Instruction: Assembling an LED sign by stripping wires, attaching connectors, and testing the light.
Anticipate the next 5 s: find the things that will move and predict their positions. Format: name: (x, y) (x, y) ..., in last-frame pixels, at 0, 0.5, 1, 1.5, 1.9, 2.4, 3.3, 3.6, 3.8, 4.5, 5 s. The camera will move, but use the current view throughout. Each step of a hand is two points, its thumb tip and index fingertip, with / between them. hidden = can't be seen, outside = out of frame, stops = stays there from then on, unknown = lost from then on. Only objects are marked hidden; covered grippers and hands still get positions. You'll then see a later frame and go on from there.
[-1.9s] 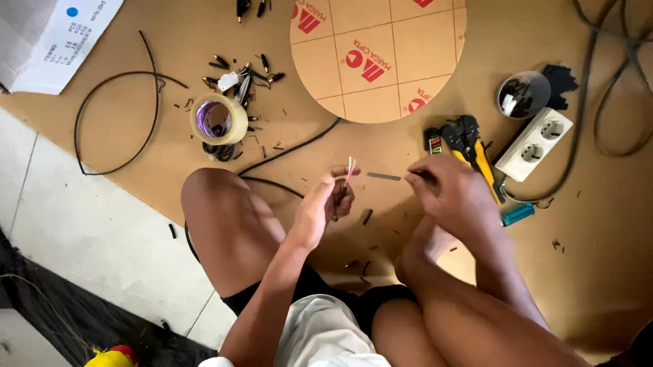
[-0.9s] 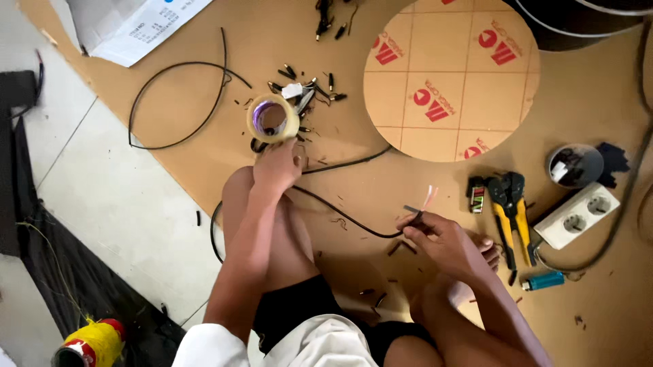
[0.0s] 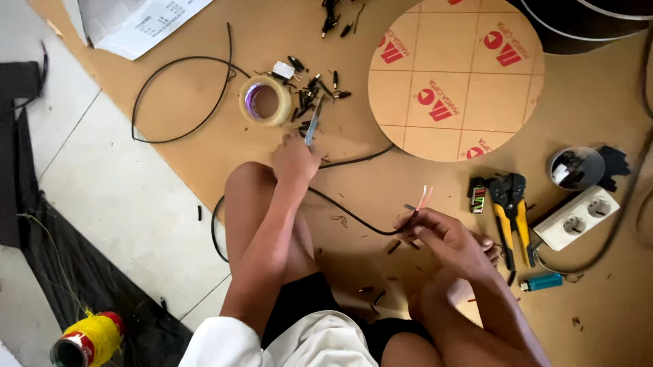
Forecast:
black cable with stripped wire ends: (345, 212) (330, 194) (352, 209) (356, 199) (336, 191) (349, 204) (345, 197) (347, 198) (347, 198) (345, 195) (339, 194)
black-handled scissors: (310, 133) (416, 209) (461, 217) (461, 241) (453, 242) (488, 226) (556, 233) (529, 226) (505, 235) (478, 253) (478, 255)
left hand: (313, 146)/(297, 137) (403, 211)/(407, 209) (442, 222)/(445, 219) (456, 195)/(444, 187) (400, 161)/(402, 175) (438, 231)/(444, 231) (428, 205)/(437, 204) (427, 200)/(427, 201) (427, 201)/(434, 200) (421, 200)/(418, 205) (419, 199)/(416, 200)
right hand: (416, 231)/(399, 223) (426, 226)/(413, 198) (439, 214)/(428, 202) (438, 246)/(437, 251) (440, 257)/(440, 265) (447, 233)/(449, 222) (528, 240)/(533, 244) (504, 249)/(506, 220) (491, 270)/(482, 220) (471, 283)/(464, 249) (470, 285)/(463, 249)

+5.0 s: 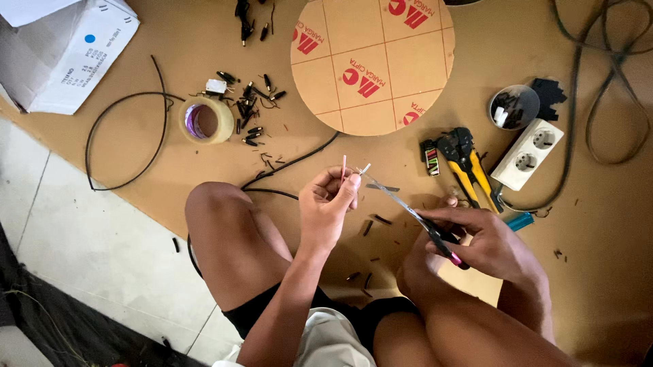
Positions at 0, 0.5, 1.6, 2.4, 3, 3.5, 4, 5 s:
left hand: (357, 177)/(356, 179) (354, 175)/(356, 181) (350, 176)/(351, 176) (343, 173)/(346, 176) (342, 172)/(346, 177) (341, 171)/(343, 176) stops

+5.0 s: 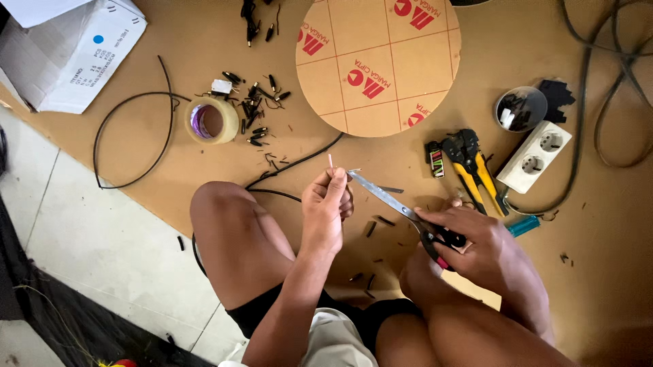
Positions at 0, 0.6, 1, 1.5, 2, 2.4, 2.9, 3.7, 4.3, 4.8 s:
black-handled scissors: (412, 215) (424, 195) (427, 191) (426, 194) (423, 192) (421, 205) (420, 212) (421, 218) stops
left hand: (340, 172)/(347, 181) (345, 172)/(346, 181) (359, 178)/(360, 183) (361, 178)/(364, 184) (326, 172)/(366, 165) (354, 181)/(358, 179) (339, 184)/(357, 167) (360, 181)/(359, 177) (357, 180)/(358, 176) (355, 178)/(358, 183)
right hand: (435, 245)/(421, 215) (442, 232)/(437, 196) (445, 231)/(439, 192) (447, 234)/(437, 195) (446, 232)/(434, 193) (442, 240)/(427, 202) (441, 244)/(427, 212) (444, 251)/(424, 216) stops

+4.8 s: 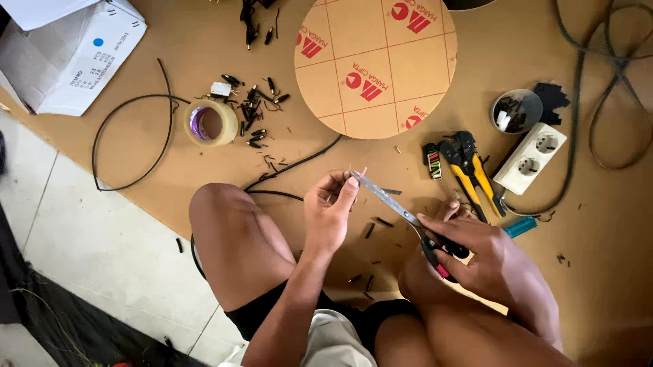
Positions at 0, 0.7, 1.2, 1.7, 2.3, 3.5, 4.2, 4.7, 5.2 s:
black-handled scissors: (413, 219) (416, 219) (415, 218) (412, 217) (412, 218) (413, 216) (418, 208) (418, 209) (395, 195)
left hand: (354, 180)/(357, 184) (355, 180)/(357, 185) (357, 180)/(358, 182) (349, 178)/(355, 182) (350, 177)/(351, 187) (349, 175)/(352, 185) (350, 176)/(355, 178) (356, 175)/(359, 178) (336, 178)/(348, 172)
right hand: (437, 252)/(421, 219) (439, 249)/(425, 217) (437, 249)/(421, 215) (434, 248)/(419, 216) (434, 250)/(422, 216) (437, 250)/(419, 214) (435, 245)/(427, 206) (438, 242)/(424, 210) (409, 225)/(404, 196)

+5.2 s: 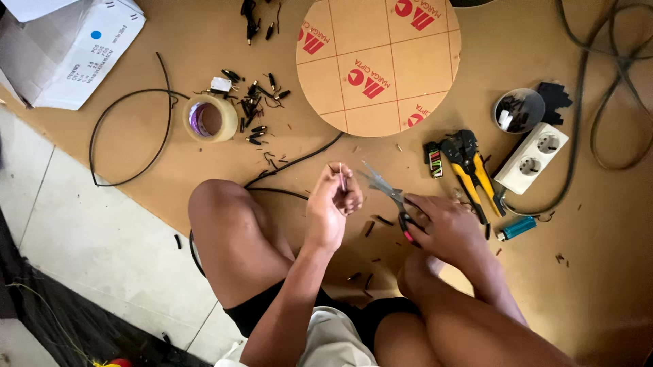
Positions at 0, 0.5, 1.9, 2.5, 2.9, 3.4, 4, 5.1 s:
black cable with stripped wire ends: (284, 191) (286, 189) (287, 188) (294, 193) (325, 208) (310, 221) (314, 220) (304, 215)
black-handled scissors: (396, 196) (382, 185) (371, 181) stops
black power adapter: hidden hidden hidden hidden hidden outside outside (414, 167)
left hand: (338, 179)/(350, 172) (362, 175)/(364, 172) (374, 183)/(369, 182) (364, 183)/(366, 188) (310, 169)/(310, 171) (267, 76)/(266, 78) (274, 7)/outside (403, 191)/(398, 161)
right hand: (410, 226)/(405, 196) (388, 207)/(389, 181) (385, 207)/(375, 195) (380, 207)/(382, 200) (391, 192)/(392, 188) (379, 206)/(384, 196) (367, 189)/(365, 183) (407, 196)/(405, 189)

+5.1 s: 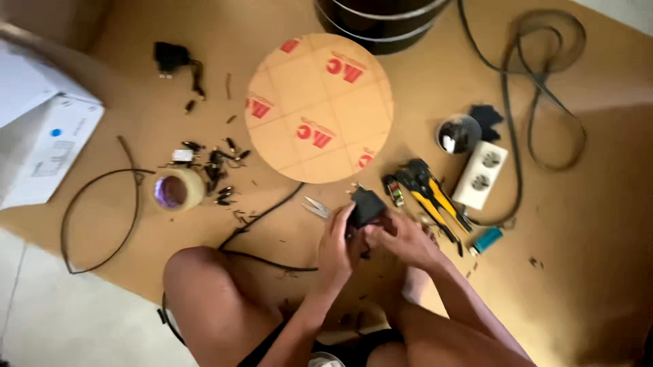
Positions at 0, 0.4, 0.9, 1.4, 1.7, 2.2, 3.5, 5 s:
black power adapter: (366, 207) (410, 216) (502, 185) (498, 181) (488, 180) (485, 179) (464, 175) (464, 175)
white power strip: (481, 175) (481, 175) (481, 175) (481, 175) (481, 175) (478, 171) (465, 165) (465, 165)
left hand: (364, 228)/(354, 201) (368, 254)/(390, 218) (401, 261)/(401, 254) (400, 255)/(400, 249) (398, 256)/(401, 249) (411, 251)/(411, 242) (410, 202)/(417, 193) (410, 201)/(419, 194)
right hand: (369, 233)/(368, 225) (409, 227)/(409, 222) (497, 187)/(500, 198) (492, 182)/(496, 186) (477, 180)/(491, 197) (459, 177)/(480, 200) (435, 205)/(433, 205) (429, 200)/(426, 203)

